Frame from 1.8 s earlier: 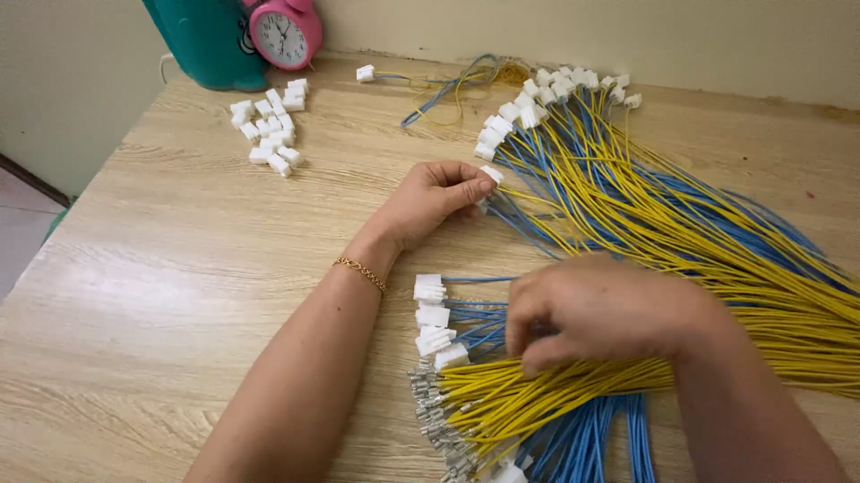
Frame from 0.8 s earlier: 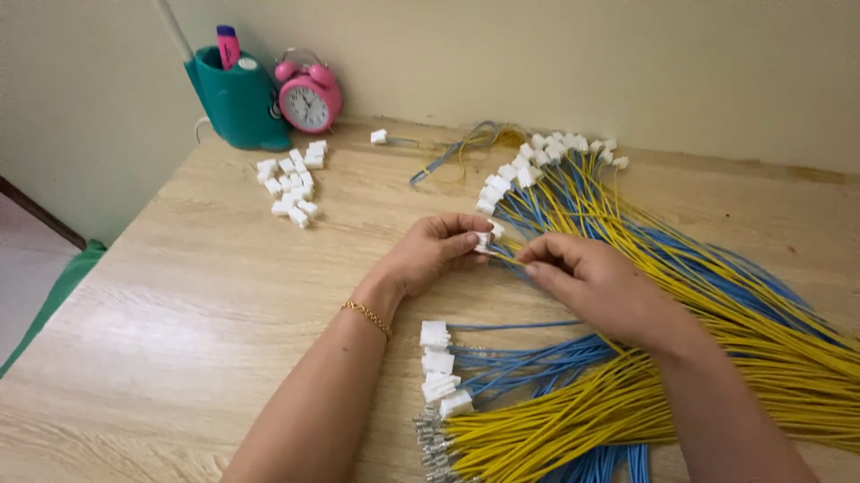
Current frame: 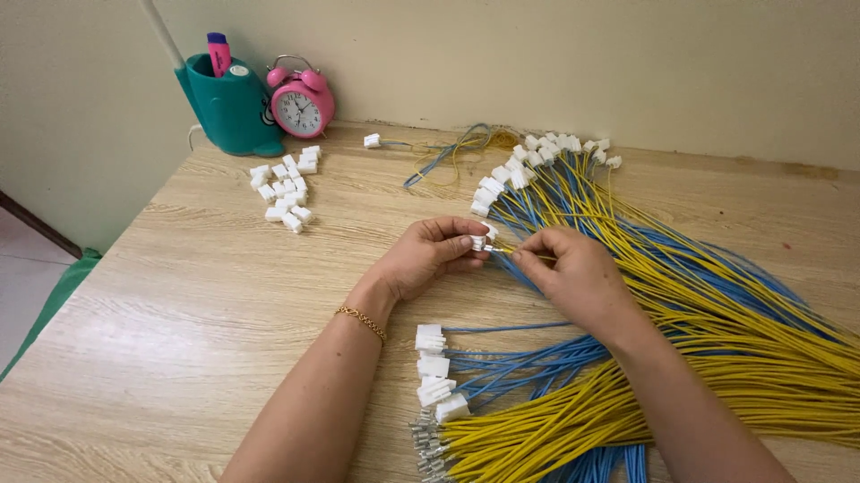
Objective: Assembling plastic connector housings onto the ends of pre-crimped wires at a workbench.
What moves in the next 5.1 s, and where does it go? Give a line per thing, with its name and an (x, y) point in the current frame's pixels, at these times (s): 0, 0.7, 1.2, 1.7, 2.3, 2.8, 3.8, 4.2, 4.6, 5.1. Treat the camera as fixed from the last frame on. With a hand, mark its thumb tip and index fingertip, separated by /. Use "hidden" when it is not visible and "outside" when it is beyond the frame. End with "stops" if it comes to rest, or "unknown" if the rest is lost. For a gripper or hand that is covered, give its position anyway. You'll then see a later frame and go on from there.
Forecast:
white connector on blue wire: (429, 335) (429, 335) (429, 335) (429, 335) (429, 335) (429, 335) (429, 335) (428, 337) (483, 235) (481, 240)
left hand: (473, 242)/(484, 231) (475, 242)/(485, 234) (473, 241)/(484, 234) (474, 243)/(483, 233) (478, 242)/(485, 232) (483, 247)/(494, 239) (484, 239)/(489, 228) (477, 232)/(479, 216) stops
right hand: (522, 255)/(521, 256) (518, 253)/(519, 254) (515, 253)/(518, 258) (514, 258)/(523, 262) (506, 255)/(515, 255) (503, 257)/(507, 256) (501, 265)/(511, 241) (476, 331)/(494, 330) (514, 276)/(524, 288) (507, 378)/(514, 371)

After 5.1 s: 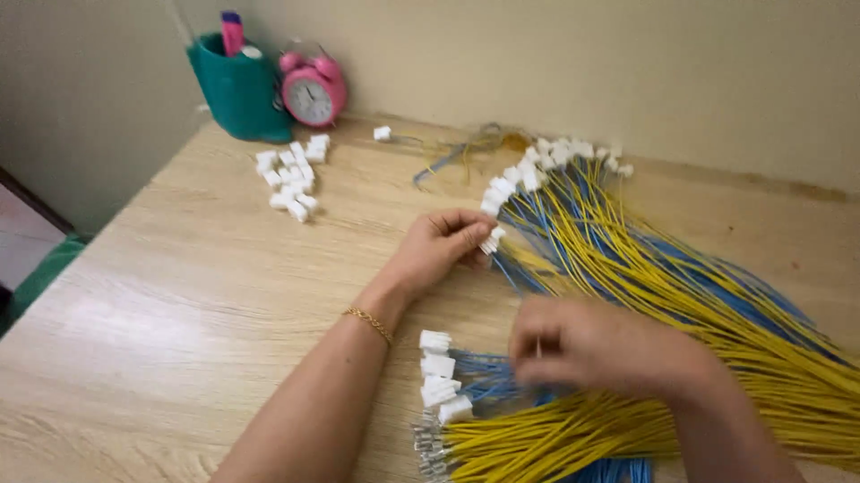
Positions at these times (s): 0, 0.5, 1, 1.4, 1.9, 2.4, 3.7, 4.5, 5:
yellow crimped wire: hidden hidden (604, 365) (607, 327) (610, 292) (609, 293) (593, 300) (597, 303) hidden
left hand: (488, 228)/(494, 226) (487, 234)/(492, 226) (485, 234)/(488, 226) (482, 233)/(488, 224) (481, 231)/(490, 223) (483, 229)/(490, 222) (495, 239)/(498, 229) (503, 241)/(503, 230) (477, 213)/(476, 183)
right hand: (515, 384)/(523, 377) (549, 444)/(543, 434) (548, 352)/(559, 365) (539, 254)/(529, 263) (538, 241)/(533, 244) (532, 242)/(529, 244) (521, 248)/(518, 255) (524, 245)/(519, 249) (489, 318)/(490, 311)

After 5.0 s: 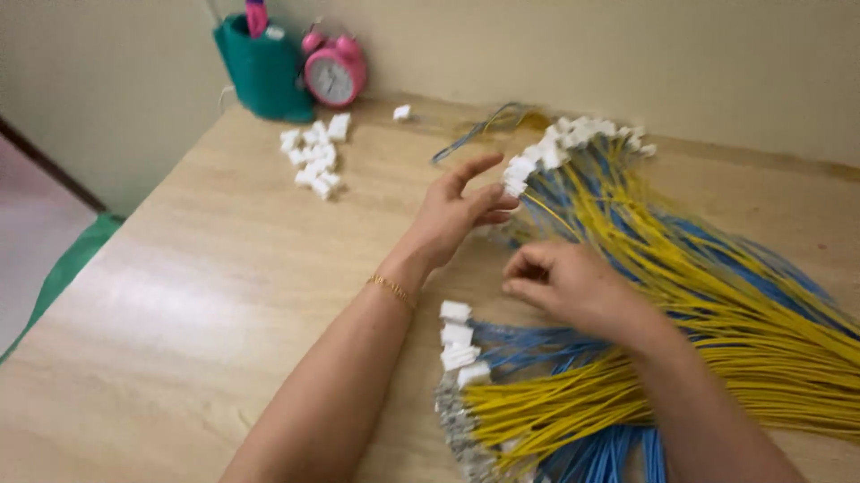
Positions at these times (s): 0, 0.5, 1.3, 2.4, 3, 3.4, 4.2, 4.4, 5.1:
white connector on blue wire: (456, 311) (456, 311) (480, 283) (513, 206) stops
yellow crimped wire: hidden hidden hidden hidden hidden (622, 338) (608, 270) (609, 270) (615, 274)
left hand: (498, 188)/(497, 159) (513, 196)/(517, 186) (521, 209)/(541, 233) (513, 209)/(522, 199) (515, 208)/(523, 200) (513, 209)/(523, 203) (503, 201)/(515, 197) stops
right hand: (509, 289)/(509, 282) (503, 331)/(511, 325) (538, 287)/(535, 295) (557, 255)/(555, 248) (597, 375)/(579, 374) (592, 338)/(587, 344) (539, 226)/(535, 224) (543, 227)/(539, 226) (551, 228)/(550, 237)

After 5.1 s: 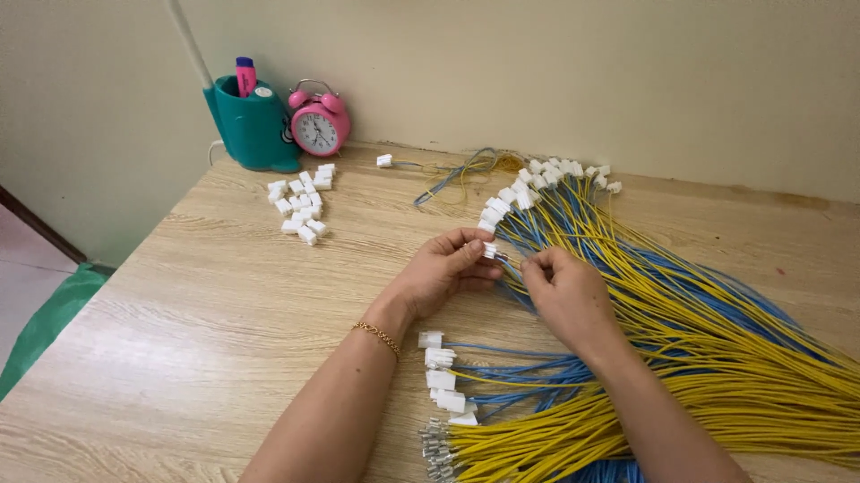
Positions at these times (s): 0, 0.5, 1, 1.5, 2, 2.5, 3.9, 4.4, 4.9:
white connector on blue wire: (430, 339) (430, 339) (430, 339) (430, 339) (430, 339) (470, 261) (483, 246) stops
yellow crimped wire: (515, 381) (515, 381) (515, 381) (493, 377) (497, 322) (524, 289) (547, 274) (546, 270) (543, 280)
left hand: (481, 243)/(490, 238) (491, 251)/(497, 244) (496, 251)/(500, 241) (487, 238)/(488, 212) (483, 235)/(488, 222) (464, 219)/(484, 225) (480, 253)/(488, 231) stops
right hand: (526, 265)/(527, 273) (520, 267)/(516, 274) (520, 267)/(518, 269) (490, 387)/(500, 376) (487, 327)/(485, 326) (506, 297)/(509, 299) (529, 269)/(525, 280) (525, 272)/(521, 272) (520, 274)/(521, 279)

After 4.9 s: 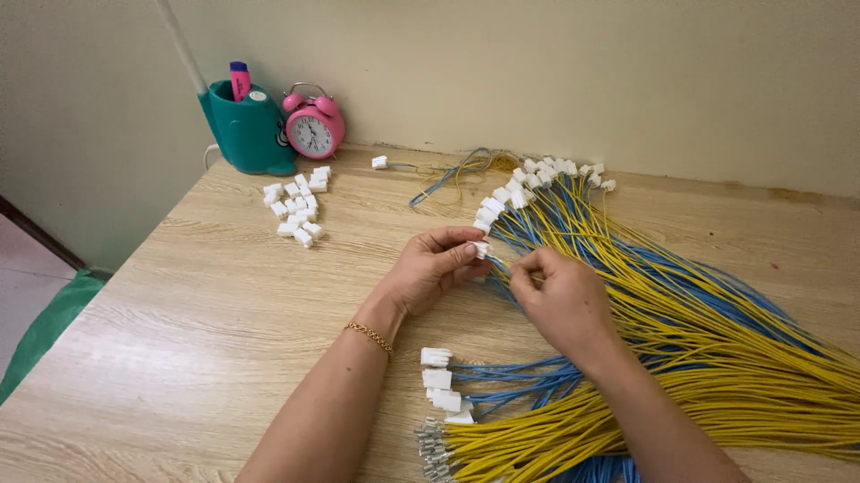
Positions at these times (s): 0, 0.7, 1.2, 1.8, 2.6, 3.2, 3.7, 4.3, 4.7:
white connector on blue wire: (480, 250) (481, 253) (491, 257) (490, 255) (493, 262) (504, 267) (485, 236) hidden hidden
white connector on blue wire: (435, 357) (435, 357) (435, 357) (435, 357) (435, 357) (435, 357) (435, 357) (467, 287) (492, 269)
left hand: (477, 249)/(482, 234) (476, 251)/(481, 240) (484, 258)/(494, 249) (481, 255)/(487, 243) (491, 261)/(495, 247) (502, 267)/(504, 253) (480, 230)/(479, 209) (465, 223)/(484, 220) (496, 256)/(502, 254)
right hand: (515, 273)/(515, 278) (517, 268)/(512, 271) (524, 272)/(523, 272) (517, 272)/(520, 273) (511, 269)/(513, 277) (520, 275)/(518, 278) (488, 325)/(480, 319) (503, 317)/(501, 332) (519, 304)/(520, 308)

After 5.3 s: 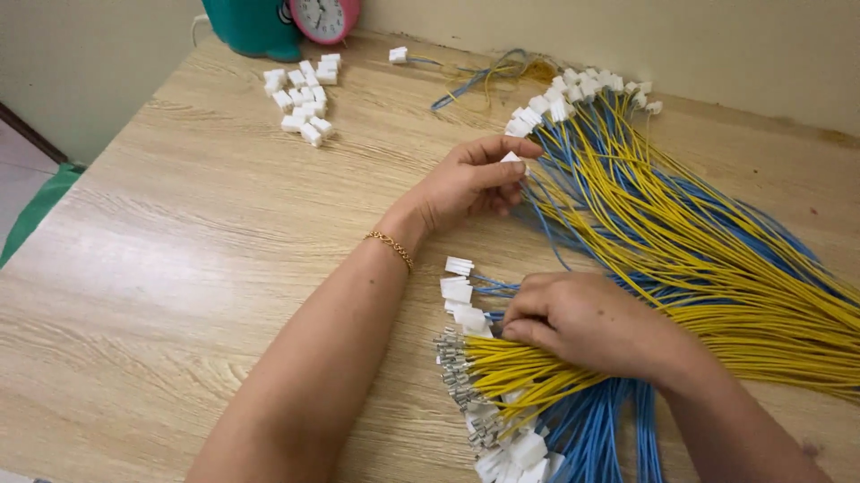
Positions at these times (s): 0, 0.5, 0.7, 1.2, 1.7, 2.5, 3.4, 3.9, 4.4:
yellow crimped wire: hidden (540, 343) (545, 328) (577, 209) (577, 205) (577, 206) (577, 199) hidden hidden
left hand: (525, 168)/(535, 150) (523, 163)/(532, 145) (516, 149)/(530, 142) (511, 153)/(527, 145) (510, 154)/(526, 148) (523, 164)/(534, 154) (531, 166)/(539, 154) (526, 151)/(532, 126) (527, 154)/(533, 132)
right hand: (503, 330)/(515, 335) (495, 336)/(505, 345) (505, 315)/(511, 320) (557, 192)/(553, 194) (556, 195)/(553, 206) (547, 188)/(549, 193) (551, 188)/(553, 183) (522, 289)/(526, 286) (505, 287)/(515, 285)

